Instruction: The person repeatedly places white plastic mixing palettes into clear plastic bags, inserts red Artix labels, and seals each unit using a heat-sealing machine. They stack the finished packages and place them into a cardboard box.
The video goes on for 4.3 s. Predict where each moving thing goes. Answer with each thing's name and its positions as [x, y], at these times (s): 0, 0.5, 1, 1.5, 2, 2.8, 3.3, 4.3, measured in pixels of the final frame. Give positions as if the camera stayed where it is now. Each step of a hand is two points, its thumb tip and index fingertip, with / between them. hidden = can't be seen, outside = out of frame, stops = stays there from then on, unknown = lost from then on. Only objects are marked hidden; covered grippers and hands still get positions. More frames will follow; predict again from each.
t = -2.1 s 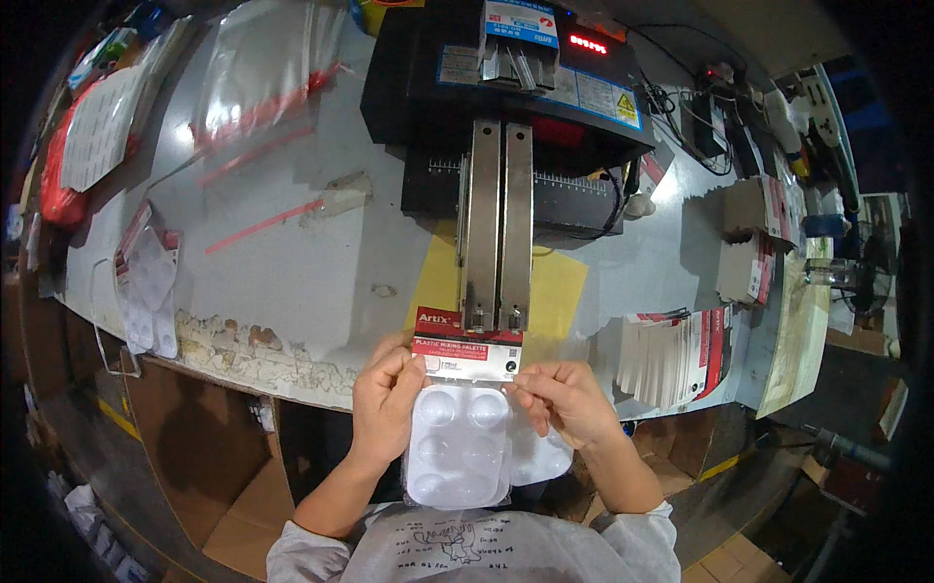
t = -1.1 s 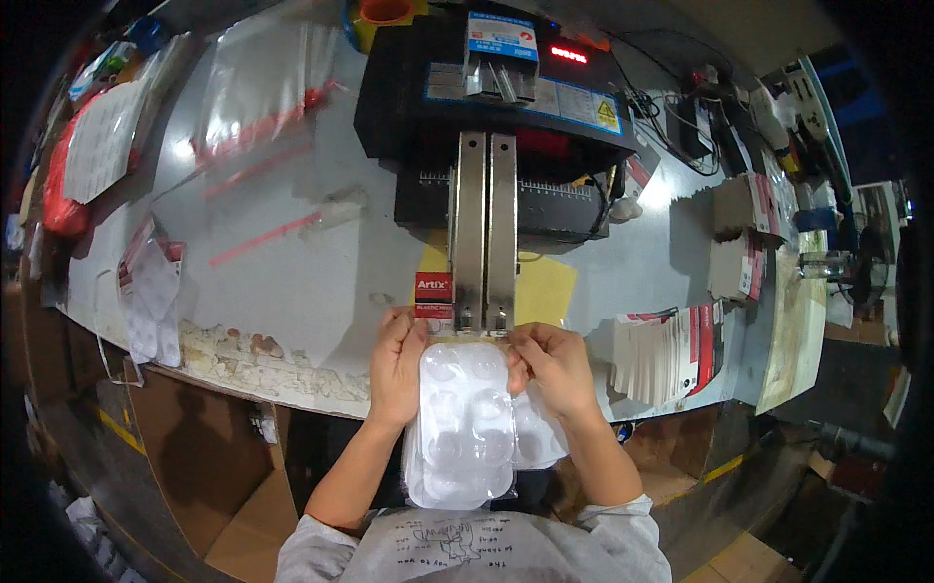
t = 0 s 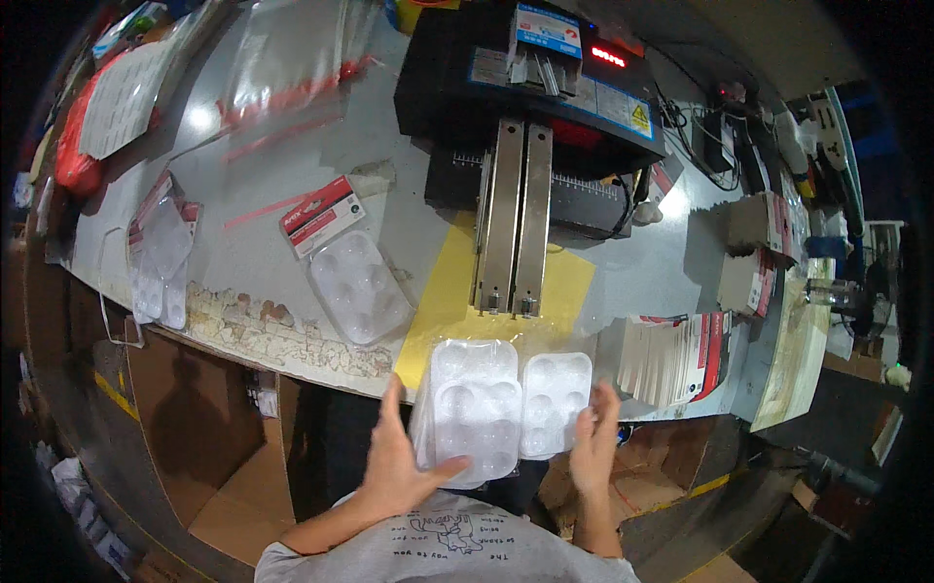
black sealing machine with metal arms: [528, 125] [528, 125] [531, 125] [533, 104] [539, 90] stops
white palette in clear bag: [479, 429] [479, 429] [479, 429] [479, 429] [479, 429] [479, 429] [477, 397] [492, 448]
red Artix label card: hidden hidden hidden hidden hidden hidden [709, 333] [552, 387]
left hand: [464, 464]/[392, 381] [436, 401]/[382, 326] [448, 106]/[443, 55] [448, 83]/[446, 37] [424, 315]/[382, 252] [448, 382]/[390, 317] [448, 340]/[426, 332] [496, 404]/[507, 394]
right hand: [578, 410]/[604, 383] [579, 406]/[625, 369] [624, 143]/[633, 107] [627, 116]/[632, 84] [612, 309]/[645, 266] [613, 393]/[660, 361] [683, 331]/[723, 324] [552, 375]/[568, 351]

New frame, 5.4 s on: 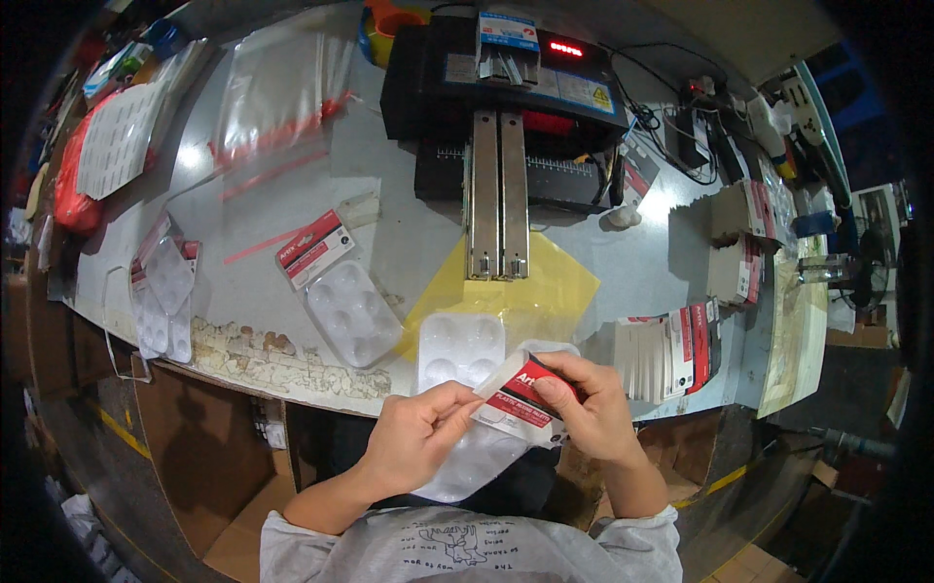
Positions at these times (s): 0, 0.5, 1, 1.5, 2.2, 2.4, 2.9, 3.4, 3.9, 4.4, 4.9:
white palette in clear bag: [470, 452] [474, 453] [462, 435] [460, 436] [467, 388] [473, 362] [462, 367] [312, 340] stops
red Artix label card: [525, 398] [526, 401] [487, 358] [485, 354] [478, 287] [470, 263] [460, 269] [285, 270] stops
white palette in clear bag: [461, 357] [461, 357] [461, 357] [461, 357] [461, 357] [461, 357] [461, 357] [469, 338] [439, 417] [468, 443] [484, 443]
red Artix label card: hidden hidden hidden hidden hidden hidden hidden [697, 326] [707, 367] [520, 409] [525, 382]
left hand: [475, 409]/[478, 407] [482, 410]/[476, 421] [423, 382]/[440, 387] [423, 374]/[442, 380] [427, 303]/[429, 325] [429, 285]/[429, 308] [419, 291]/[425, 296] [424, 297]/[407, 288] [395, 369]/[394, 366] [470, 401]/[478, 391] [480, 399]/[479, 396]
right hand: [540, 381]/[529, 363] [532, 378]/[541, 379] [535, 395]/[529, 414] [532, 397]/[521, 410] [525, 317]/[519, 336] [523, 294]/[512, 309] [585, 303]/[578, 293] [669, 324]/[717, 308] [664, 349]/[688, 325] [492, 406]/[484, 371] [503, 377]/[550, 372]

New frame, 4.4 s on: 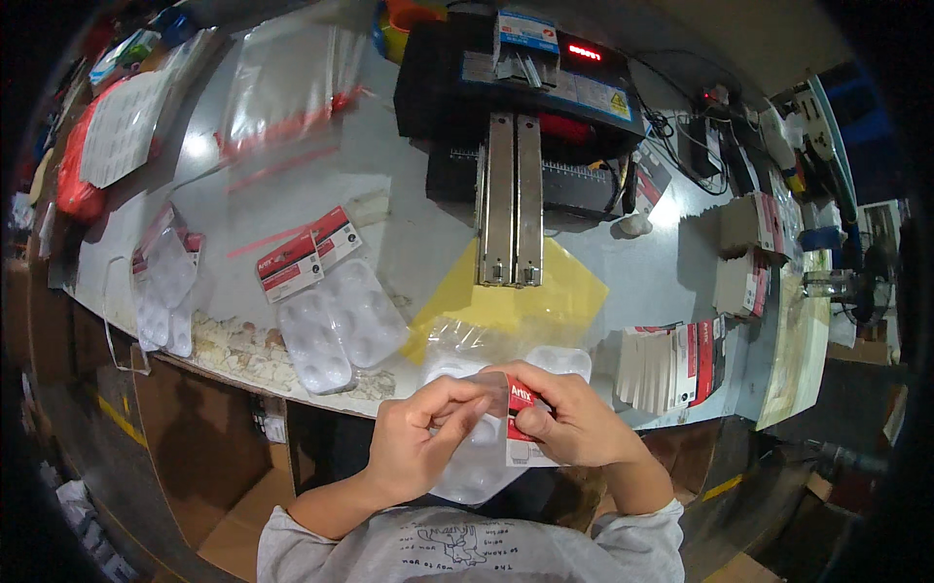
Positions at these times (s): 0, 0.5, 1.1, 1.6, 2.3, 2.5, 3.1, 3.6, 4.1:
white palette in clear bag: [474, 452] [488, 453] [461, 434] [471, 431] [470, 426] [473, 438] [484, 363] [304, 333] [304, 333]
red Artix label card: [528, 420] [533, 393] [491, 354] [494, 354] [490, 349] [487, 355] [482, 268] [286, 257] [286, 257]
white palette in clear bag: hidden hidden hidden hidden hidden hidden [467, 419] [467, 419] [503, 441]
red Artix label card: hidden hidden hidden hidden hidden hidden hidden [698, 341] [661, 372]
left hand: [476, 409]/[485, 399] [487, 407]/[485, 403] [426, 372]/[429, 372] [435, 377]/[442, 382] [429, 368]/[429, 369] [426, 375]/[428, 385] [445, 297]/[441, 305] [411, 349]/[392, 333] [482, 399]/[492, 392]
right hand: [499, 415]/[491, 379] [512, 386]/[558, 382] [544, 392]/[536, 412] [538, 402]/[538, 399] [542, 389]/[531, 396] [542, 401]/[531, 411] [538, 300]/[526, 311] [679, 334]/[726, 326] [619, 376]/[647, 349]

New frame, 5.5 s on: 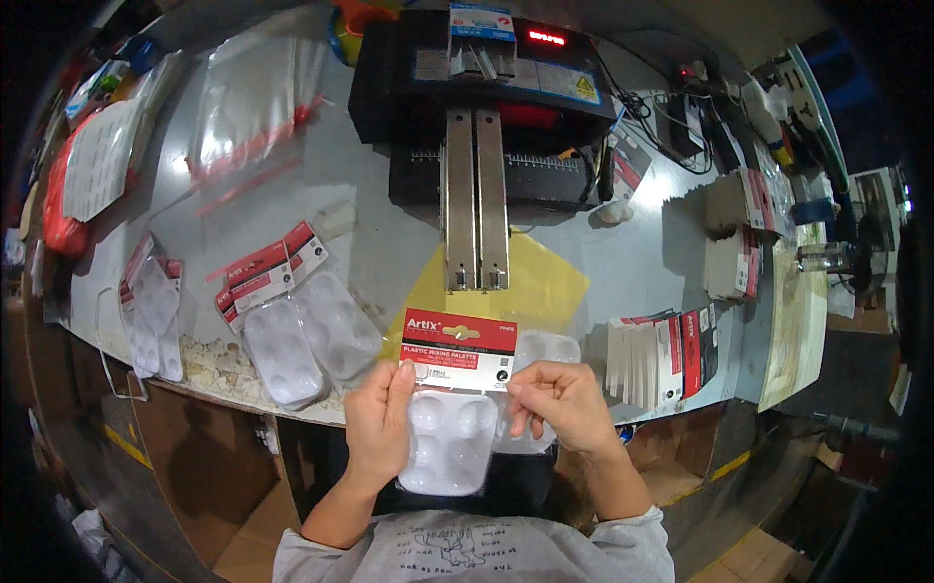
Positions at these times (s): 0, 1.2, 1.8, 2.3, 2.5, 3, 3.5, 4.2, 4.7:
white palette in clear bag: [448, 440] [287, 359] [271, 360] [271, 360] [271, 360] [271, 360] [271, 360] hidden hidden
red Artix label card: [458, 351] [284, 282] [280, 285] [280, 285] [280, 285] [280, 285] [280, 285] hidden hidden
white palette in clear bag: hidden [441, 415] [445, 417] [472, 447] [469, 450] [445, 433] [457, 376] [287, 368] [274, 367]
red Artix label card: hidden [686, 331] [682, 341] [501, 391] [505, 398] [460, 355] [452, 279] [275, 287] [276, 287]
left hand: [408, 363]/[413, 372] [317, 298]/[300, 290] [416, 364]/[411, 365] [461, 413]/[461, 404] [462, 409]/[461, 404] [407, 376]/[416, 380] [416, 305]/[413, 317] [253, 300]/[241, 298] [425, 372]/[422, 376]
right hand: [515, 381]/[508, 390] [688, 317]/[726, 305] [653, 338]/[704, 319] [493, 381]/[525, 369] [489, 390]/[524, 383] [523, 380]/[520, 374] [511, 312]/[506, 322] [696, 328]/[719, 316] [663, 338]/[704, 320]

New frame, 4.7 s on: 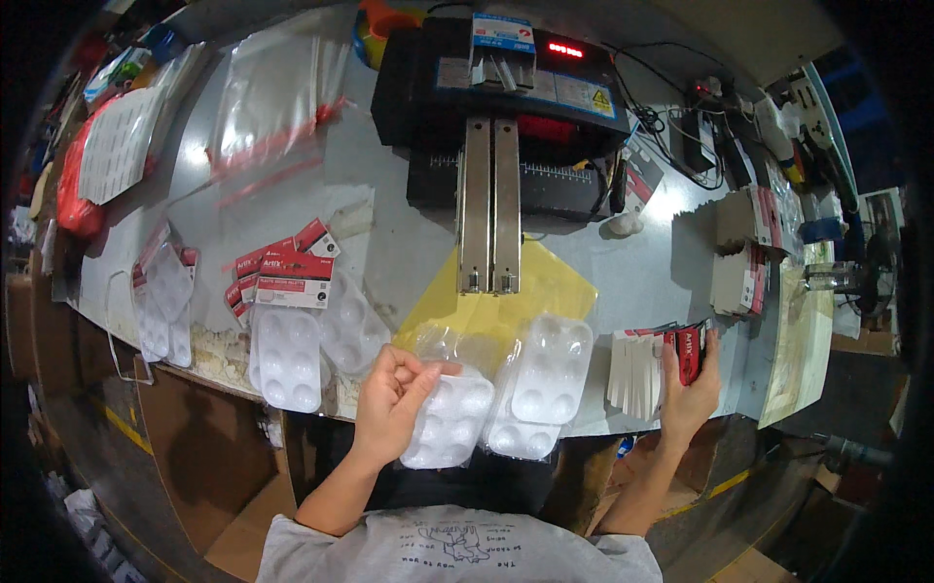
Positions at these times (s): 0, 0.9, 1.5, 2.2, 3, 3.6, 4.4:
white palette in clear bag: [450, 414] [473, 444] [465, 366] [369, 365] [296, 343] stops
red Artix label card: [686, 354] [508, 380] [463, 274] [371, 274] [273, 268] stops
white palette in clear bag: [552, 370] [552, 370] [552, 370] [552, 370] [587, 362] [485, 452] [462, 445]
red Artix label card: hidden hidden hidden [682, 348] [683, 353] [564, 398] [504, 386]
left hand: [433, 371]/[429, 374] [443, 395]/[448, 393] [425, 304]/[423, 316] [333, 295]/[328, 288] [574, 305]/[555, 244] [472, 417]/[477, 408] [470, 402]/[468, 401]
right hand: [667, 349]/[709, 334] [523, 381]/[535, 366] [522, 311]/[513, 321] [646, 322]/[677, 303] [635, 351]/[707, 327] [537, 403]/[579, 359] [489, 397]/[518, 379]

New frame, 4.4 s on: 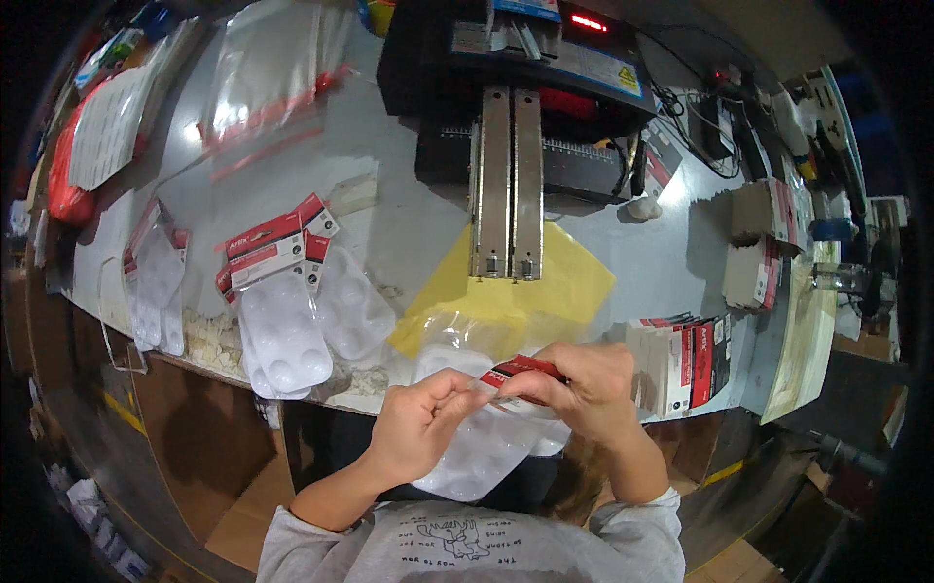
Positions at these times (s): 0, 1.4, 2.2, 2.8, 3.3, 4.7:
white palette in clear bag: [479, 449] [478, 361] [369, 311] [369, 311] [369, 311] hidden
red Artix label card: [522, 382] [475, 256] [357, 224] [357, 224] [357, 224] hidden
white palette in clear bag: [450, 364] [450, 364] [473, 422] [494, 441] [507, 442] [327, 338]
red Artix label card: hidden hidden [684, 367] [539, 380] [536, 386] [311, 247]
left hand: [482, 395]/[478, 393] [425, 282]/[428, 291] [450, 380]/[455, 379] [487, 401]/[485, 397] [479, 396]/[479, 392] [313, 277]/[295, 265]
right hand: [504, 390]/[534, 372] [552, 302]/[537, 304] [645, 371]/[681, 340] [543, 362]/[556, 356] [526, 378]/[538, 365] [670, 329]/[714, 306]

